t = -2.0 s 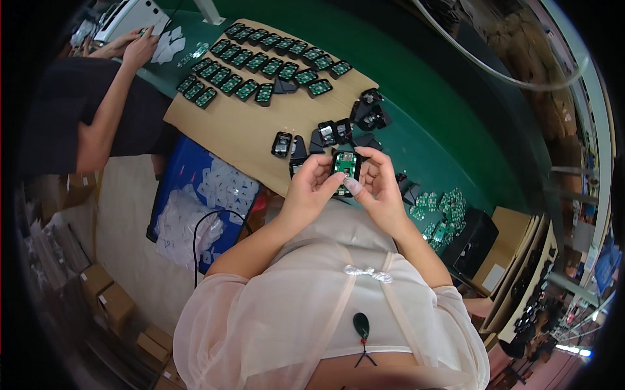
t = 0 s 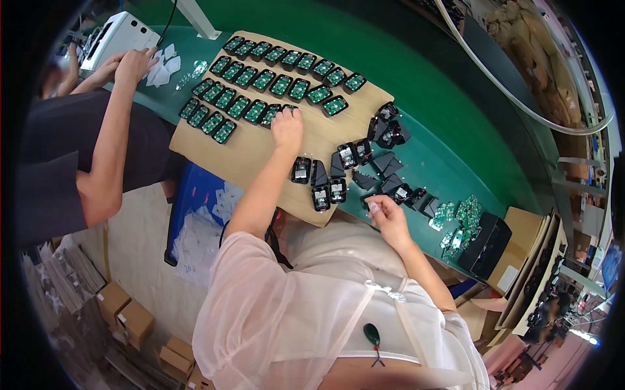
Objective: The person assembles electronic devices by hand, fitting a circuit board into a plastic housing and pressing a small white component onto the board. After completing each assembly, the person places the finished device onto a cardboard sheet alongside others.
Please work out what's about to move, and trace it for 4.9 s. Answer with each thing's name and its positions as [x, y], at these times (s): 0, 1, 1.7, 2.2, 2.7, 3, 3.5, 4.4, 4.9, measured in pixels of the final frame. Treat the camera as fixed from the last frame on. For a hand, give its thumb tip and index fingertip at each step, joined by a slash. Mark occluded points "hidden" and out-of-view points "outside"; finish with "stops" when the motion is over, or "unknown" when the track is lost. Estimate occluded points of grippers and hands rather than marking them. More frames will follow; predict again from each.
black plastic housing: [393, 135] [413, 148] [413, 215] [403, 230] [442, 236] [439, 244] [440, 226] [445, 231] [458, 242]
green circuit board: hidden hidden hidden [431, 205] [448, 216] [441, 226] [443, 240] [442, 228] [449, 242]
left hand: [295, 118]/[294, 114] [412, 144]/[412, 135] [405, 215]/[404, 206] [393, 227]/[394, 215] [434, 229]/[435, 220] [431, 236]/[431, 225] [430, 221]/[432, 216] [438, 226]/[438, 216] [445, 236]/[454, 232]

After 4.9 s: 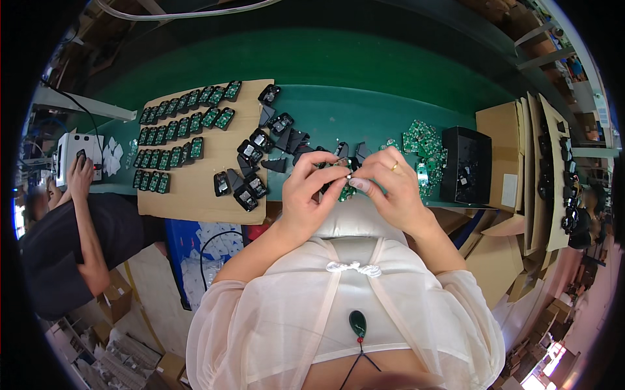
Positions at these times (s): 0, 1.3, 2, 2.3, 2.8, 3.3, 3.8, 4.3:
black plastic housing: [339, 178] [334, 181] [337, 176] [343, 168] [343, 162] [330, 177] [322, 175] [333, 179]
green circuit board: [347, 183] [347, 171] [349, 167] [349, 171] [343, 163] [336, 173] [325, 190] [338, 182]
left hand: [341, 179]/[345, 169] [345, 178]/[343, 160] [343, 176]/[344, 157] [344, 172]/[339, 157] [340, 168]/[336, 150] [331, 179]/[331, 164] stops
right hand: [357, 181]/[362, 176] [365, 189]/[366, 180] [361, 185]/[365, 178] [358, 190]/[364, 152] [349, 162]/[353, 141] [360, 180]/[369, 164] [349, 205]/[346, 195] [351, 190]/[348, 182]

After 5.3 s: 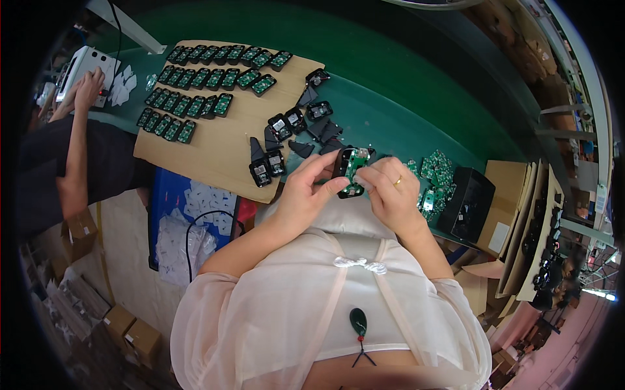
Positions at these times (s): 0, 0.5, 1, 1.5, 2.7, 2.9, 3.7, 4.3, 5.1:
black plastic housing: [349, 173] [347, 172] [327, 160] [256, 112] [243, 105] stops
green circuit board: [354, 172] [349, 172] [327, 159] [257, 112] [243, 105] stops
black plastic housing: [295, 120] [295, 120] [295, 120] [295, 120] [320, 145] [340, 162] [363, 177] [365, 178] [353, 181]
left hand: [345, 178]/[342, 152] [343, 179]/[341, 151] [323, 163]/[320, 141] [252, 108]/[247, 110] [312, 135]/[305, 133] [330, 155]/[325, 146] [355, 177]/[359, 167] [357, 180]/[358, 167] [348, 178]/[350, 175]
right hand: [364, 178]/[364, 172] [358, 179]/[360, 173] [329, 174]/[334, 154] [323, 156]/[320, 149] [341, 176]/[354, 152] [346, 175]/[358, 157] [392, 179]/[403, 176] [383, 183]/[385, 174] [396, 176]/[403, 172]

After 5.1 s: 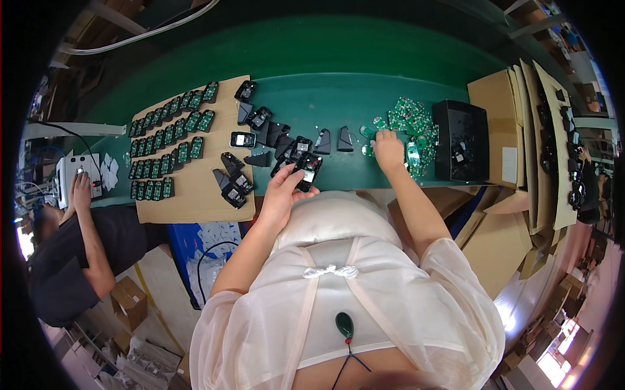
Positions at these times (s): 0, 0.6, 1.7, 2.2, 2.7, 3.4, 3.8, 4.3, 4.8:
black plastic housing: [308, 172] [315, 165] [309, 170] [306, 172] [295, 169] [293, 171] [278, 178] [265, 178] [269, 177]
green circuit board: [382, 130] [351, 155] [319, 164] [323, 168] [318, 171] [322, 173] [309, 174] [303, 169] [304, 163]
left hand: [301, 170]/[305, 165] [311, 164]/[319, 158] [318, 161]/[323, 156] [321, 165]/[323, 157] [312, 164]/[315, 150] [315, 163]/[313, 156] [304, 170]/[296, 153] [298, 169]/[288, 150] [297, 171]/[293, 151]
right hand: [374, 142]/[380, 135] [372, 156]/[366, 143] [332, 172]/[330, 153] [330, 172]/[328, 158] [324, 168]/[326, 161] [324, 166]/[327, 157] [329, 180]/[328, 171] [327, 182]/[317, 170] [329, 188]/[318, 175]

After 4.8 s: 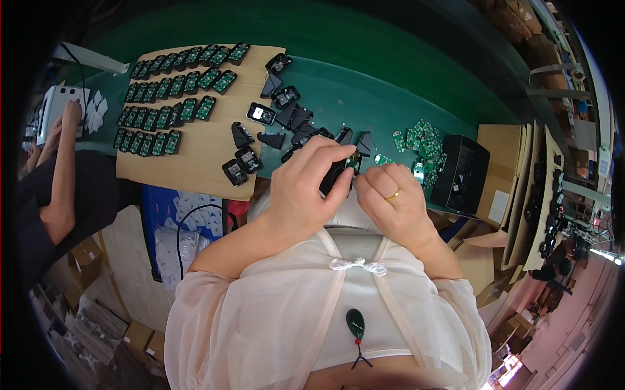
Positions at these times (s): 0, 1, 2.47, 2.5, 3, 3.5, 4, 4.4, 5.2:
black plastic housing: [336, 173] [357, 158] [346, 169] [346, 169] [314, 162] [241, 124] [223, 102] [225, 109] hidden
green circuit board: [353, 163] [354, 161] [348, 170] [347, 170] [312, 161] [238, 124] [230, 115] [225, 109] hidden
black plastic housing: [261, 114] [261, 114] [261, 114] [261, 114] [261, 114] [261, 114] [261, 114] [265, 109] [322, 170]
left hand: [343, 168]/[350, 148] [349, 164]/[354, 142] [340, 170]/[338, 155] [339, 170]/[337, 155] [306, 163]/[301, 144] [234, 120]/[231, 118] [235, 101]/[231, 92] [261, 105]/[252, 108] [308, 168]/[315, 157]
right hand: [367, 193]/[365, 179] [357, 162]/[356, 137] [355, 175]/[357, 168] [354, 174]/[356, 167] [313, 174]/[317, 146] [300, 157]/[297, 147] [317, 168]/[313, 166] [323, 170]/[319, 167] [358, 173]/[358, 162]

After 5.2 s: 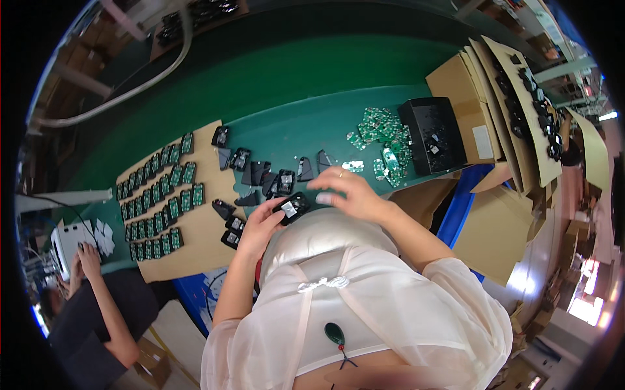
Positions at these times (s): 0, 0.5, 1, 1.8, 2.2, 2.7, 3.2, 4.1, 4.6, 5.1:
black plastic housing: [292, 208] [305, 200] [302, 184] [309, 180] [310, 180] [313, 191] [305, 208] [293, 209] [287, 210] [287, 210]
green circuit board: [356, 140] [353, 139] [350, 148] [307, 193] [308, 194] [311, 192] [316, 202] [305, 205] [299, 202] [298, 199]
left hand: [283, 211]/[286, 198] [296, 209]/[297, 195] [298, 182]/[301, 178] [307, 188]/[302, 179] [307, 188]/[302, 178] [310, 190]/[305, 178] [319, 204]/[315, 185] [308, 200]/[302, 185] [301, 203]/[290, 181] [303, 205]/[293, 183]
right hand: [323, 195]/[317, 186] [363, 136]/[352, 121] [355, 152]/[350, 144] [324, 202]/[323, 183] [326, 199]/[326, 184] [330, 196]/[332, 180] [320, 201]/[316, 189] [322, 203]/[322, 195] [328, 202]/[317, 198] [329, 208]/[317, 201]

